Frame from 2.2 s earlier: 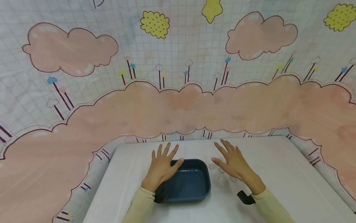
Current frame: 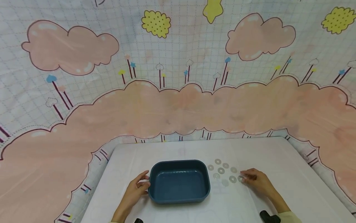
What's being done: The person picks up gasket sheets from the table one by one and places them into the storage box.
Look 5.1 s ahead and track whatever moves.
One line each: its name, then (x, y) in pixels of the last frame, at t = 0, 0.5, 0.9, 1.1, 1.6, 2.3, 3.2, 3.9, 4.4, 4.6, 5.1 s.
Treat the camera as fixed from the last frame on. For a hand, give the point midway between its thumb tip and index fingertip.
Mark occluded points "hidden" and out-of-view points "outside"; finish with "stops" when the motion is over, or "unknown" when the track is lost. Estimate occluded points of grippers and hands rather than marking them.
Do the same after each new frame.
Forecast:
metal washer gasket: (241, 179) (241, 178) (242, 179) (242, 178) (240, 178) (232, 170) (211, 163) (193, 163) (176, 165) (171, 166) (165, 170)
right hand: (237, 176) (237, 179) (238, 178) (238, 177) (236, 175) (228, 168) (208, 161) (190, 161) (174, 163) (169, 164) (163, 169)

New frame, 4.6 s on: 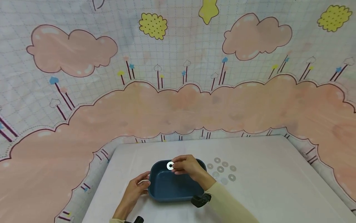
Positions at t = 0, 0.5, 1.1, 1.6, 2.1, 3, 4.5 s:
metal washer gasket: (171, 165) (165, 170) (163, 174) (163, 177) stops
right hand: (169, 164) (163, 168) (161, 173) (162, 175) (164, 172) (183, 165) (230, 161)

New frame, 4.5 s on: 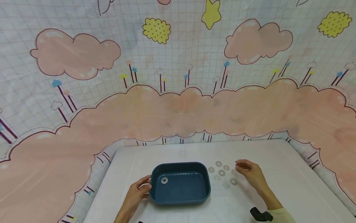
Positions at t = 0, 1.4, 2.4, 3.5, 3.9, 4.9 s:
metal washer gasket: (234, 172) (234, 172) (237, 173) (234, 168) (226, 166) (204, 166)
right hand: (232, 164) (232, 172) (234, 172) (232, 166) (223, 163) (202, 164)

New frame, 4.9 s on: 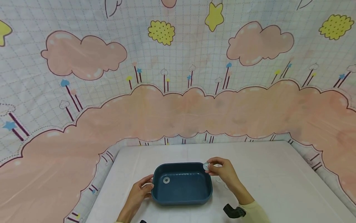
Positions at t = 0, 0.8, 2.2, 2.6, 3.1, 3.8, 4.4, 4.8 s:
metal washer gasket: (206, 166) (188, 167) (175, 177) stops
right hand: (204, 164) (186, 165) (172, 175) (172, 176) (175, 174) (179, 169) (197, 163) (210, 163)

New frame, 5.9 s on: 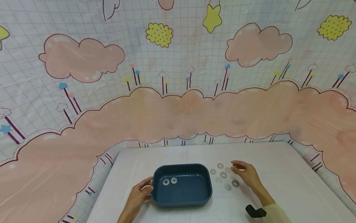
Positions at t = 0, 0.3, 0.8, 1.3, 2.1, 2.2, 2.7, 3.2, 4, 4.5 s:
metal washer gasket: (228, 170) (228, 170) (228, 170) (228, 170) (230, 170) (231, 170) (231, 171) (228, 169) (216, 167) (206, 167)
right hand: (228, 165) (227, 165) (226, 168) (225, 170) (227, 170) (227, 170) (228, 169) (225, 167) (213, 164) (202, 164)

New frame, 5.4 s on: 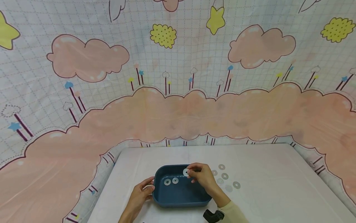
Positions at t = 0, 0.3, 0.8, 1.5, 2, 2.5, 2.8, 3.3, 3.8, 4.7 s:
metal washer gasket: (186, 172) (180, 175) (172, 179) (169, 186) (167, 189) stops
right hand: (184, 170) (177, 172) (169, 177) (166, 184) (165, 186) (167, 186) (169, 181) (177, 171) (196, 163) (225, 163)

